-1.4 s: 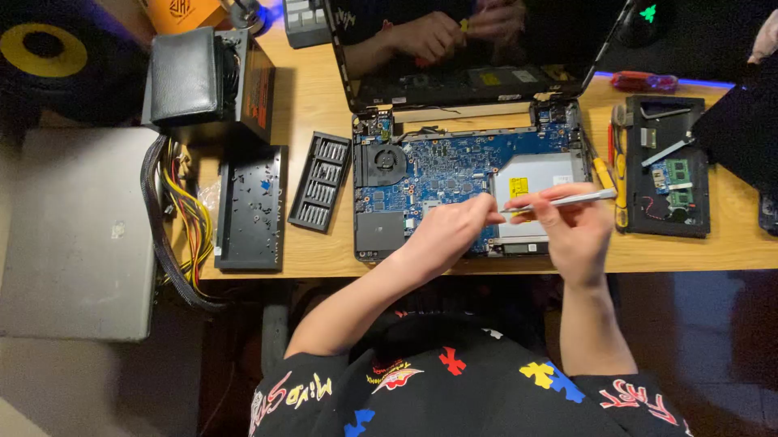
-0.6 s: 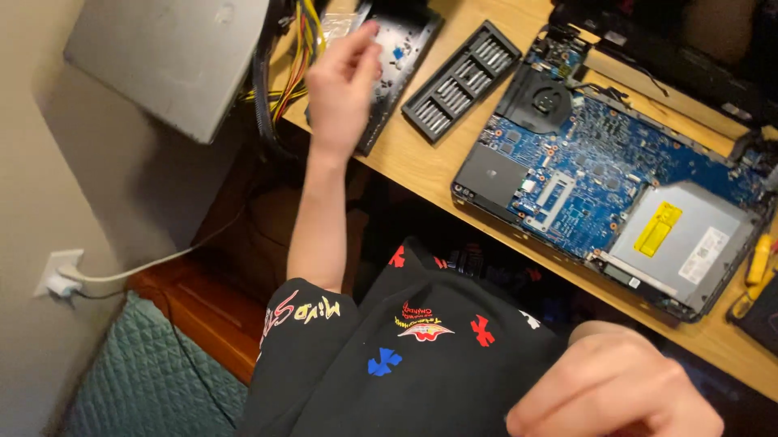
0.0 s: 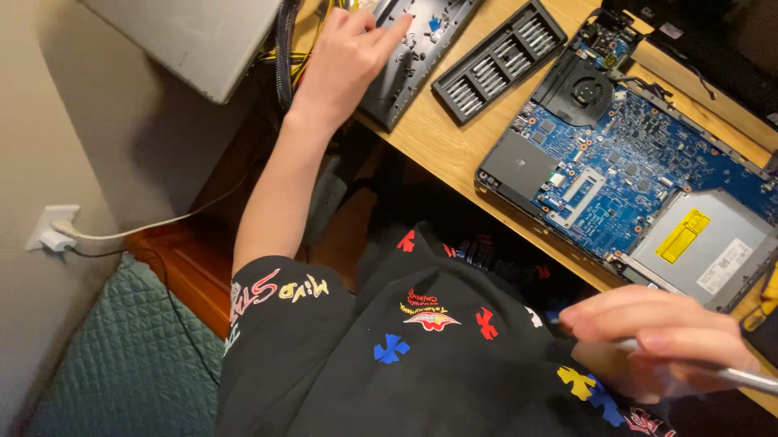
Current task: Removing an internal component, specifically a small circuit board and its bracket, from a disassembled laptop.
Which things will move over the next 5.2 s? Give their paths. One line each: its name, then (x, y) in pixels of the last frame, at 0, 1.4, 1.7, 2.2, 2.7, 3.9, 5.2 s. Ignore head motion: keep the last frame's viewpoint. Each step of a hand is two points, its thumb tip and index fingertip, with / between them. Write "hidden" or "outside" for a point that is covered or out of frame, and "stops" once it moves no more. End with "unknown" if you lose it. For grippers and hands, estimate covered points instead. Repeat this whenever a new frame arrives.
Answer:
silver precision screwdriver: (705, 369) (767, 318) (766, 315) (774, 297) outside outside outside
left hand: (372, 45)/(401, 17) (398, 40)/(386, 33) (393, 39)/(384, 29) (389, 46)/(378, 29) (620, 259)/(632, 237) (642, 308)/(689, 276) (643, 307)/(691, 276)
right hand: (649, 362)/(648, 327) outside/(764, 333) outside/(765, 332) outside/(768, 328) outside outside outside

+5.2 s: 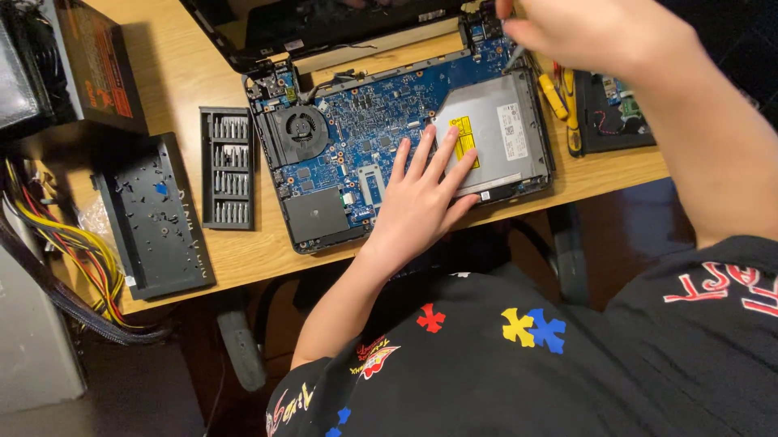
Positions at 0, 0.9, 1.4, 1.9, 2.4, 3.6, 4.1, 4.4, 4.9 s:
silver precision screwdriver: (518, 51) (526, 40) (521, 50) (530, 46) (530, 55) (500, 115) (493, 121) (472, 122) (470, 133)
left hand: (474, 198)/(471, 149) (472, 200)/(471, 151) (471, 200)/(469, 151) (471, 200)/(470, 151) (471, 201)/(469, 152) (448, 160)/(445, 131) (420, 159)/(418, 151) (275, 194)/(264, 189) (136, 256)/(123, 253)
right hand: (511, 30)/(518, 15) (524, 36)/(511, 16) (513, 37)/(526, 21) (535, 50)/(526, 28) (533, 50)/(538, 33) (522, 117)/(512, 101) (509, 127)/(500, 113) (490, 123)/(483, 117) (483, 137)/(477, 130)

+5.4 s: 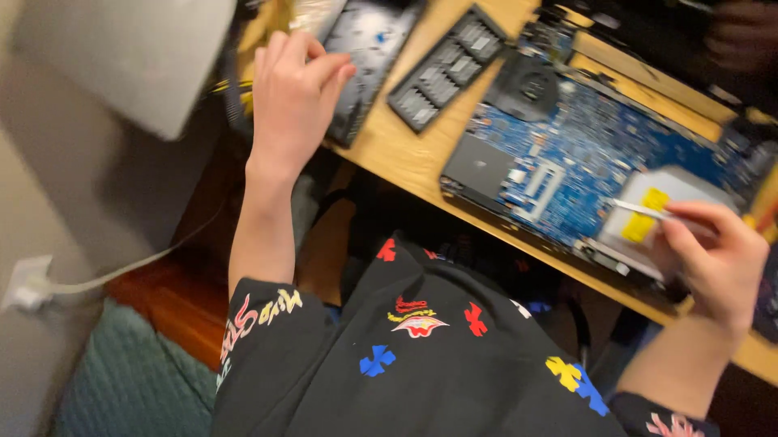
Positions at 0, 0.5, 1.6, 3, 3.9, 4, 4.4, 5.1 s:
silver precision screwdriver: (661, 216) (722, 220) (603, 206) hidden hidden hidden hidden hidden
left hand: (354, 77)/(348, 68) (531, 171)/(550, 155) (511, 218)/(528, 190) (520, 210)/(529, 192) (529, 215)/(532, 203) stops
right hand: (675, 227)/(680, 217) (744, 222)/(745, 217) (604, 212)/(612, 204) (567, 215)/(580, 206) (565, 213)/(573, 198) (564, 211)/(574, 201) (567, 227)/(568, 208) (569, 227)/(571, 208)

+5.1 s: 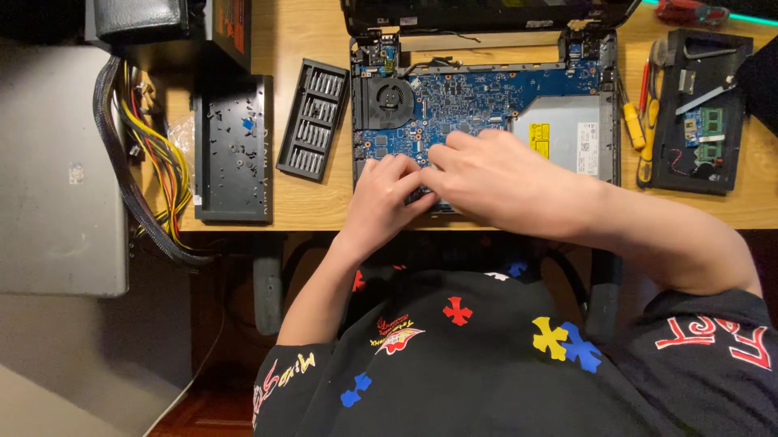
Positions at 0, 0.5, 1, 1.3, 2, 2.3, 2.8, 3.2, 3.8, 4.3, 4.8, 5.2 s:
silver precision screwdriver: hidden hidden hidden hidden (526, 181) (530, 166) (532, 162) (532, 161) (528, 156) (532, 151) (529, 146) (528, 156)
left hand: (433, 196)/(424, 183) (432, 196)/(425, 181) (433, 198)/(420, 185) (433, 198)/(422, 184) (437, 190)/(429, 188) (437, 187)/(426, 187) (424, 187)/(420, 194) (402, 177)/(391, 179) (174, 190)/(172, 190) (182, 176)/(176, 178) (193, 158)/(188, 161) (211, 152)/(208, 150)
right hand: (450, 193)/(441, 177) (444, 186)/(448, 168) (438, 198)/(434, 177) (442, 199)/(441, 187) (542, 175)/(538, 167) (548, 157)/(544, 153) (550, 154)/(544, 150) (551, 151)/(545, 148) (545, 146)/(541, 143) (549, 141)/(546, 143) (548, 137)/(545, 138) (548, 144)/(544, 143)

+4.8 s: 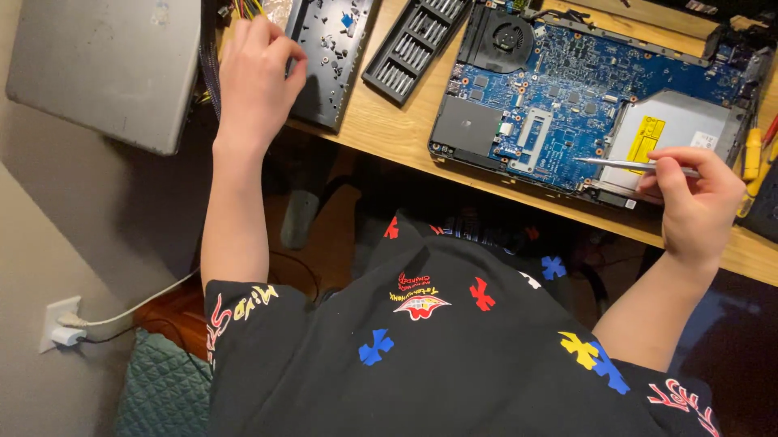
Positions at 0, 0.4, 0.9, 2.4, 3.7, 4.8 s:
silver precision screwdriver: (637, 166) (634, 176) (641, 168) (612, 171) hidden hidden
left hand: (297, 62)/(293, 63) (314, 64)/(312, 60) (439, 116)/(428, 113) (516, 151)/(533, 119) (505, 176)/(516, 158) (506, 174)/(512, 158)
right hand: (664, 163)/(658, 163) (663, 170)/(658, 168) (666, 173)/(660, 165) (625, 164)/(616, 155) (524, 168)/(542, 167) (532, 149)/(548, 136)

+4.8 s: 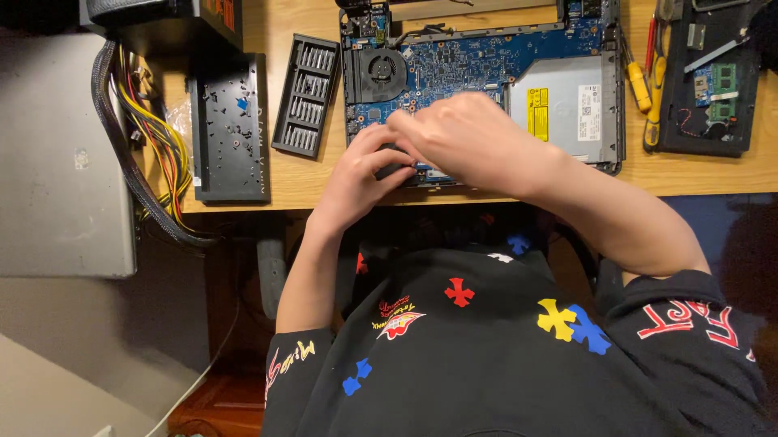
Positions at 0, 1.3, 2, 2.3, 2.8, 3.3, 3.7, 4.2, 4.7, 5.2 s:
silver precision screwdriver: hidden (407, 143) (536, 139) (541, 134) (538, 132) (533, 131) (542, 118) (538, 120) (540, 120) (542, 126)
left hand: (411, 175)/(407, 160) (411, 177)/(407, 154) (414, 172)/(407, 163) (407, 163)/(401, 158) (290, 138)/(275, 138) (205, 148)/(193, 149) (168, 129)/(159, 131) (208, 104)/(191, 103) unknown
right hand: (413, 149)/(421, 132) (416, 169)/(414, 156) (551, 134)/(555, 125) (560, 124)/(562, 118) (552, 125)/(553, 119) (547, 124)/(548, 118) (556, 116)/(561, 117) (559, 118)/(562, 120) (558, 119)/(562, 120) (561, 116)/(564, 110)

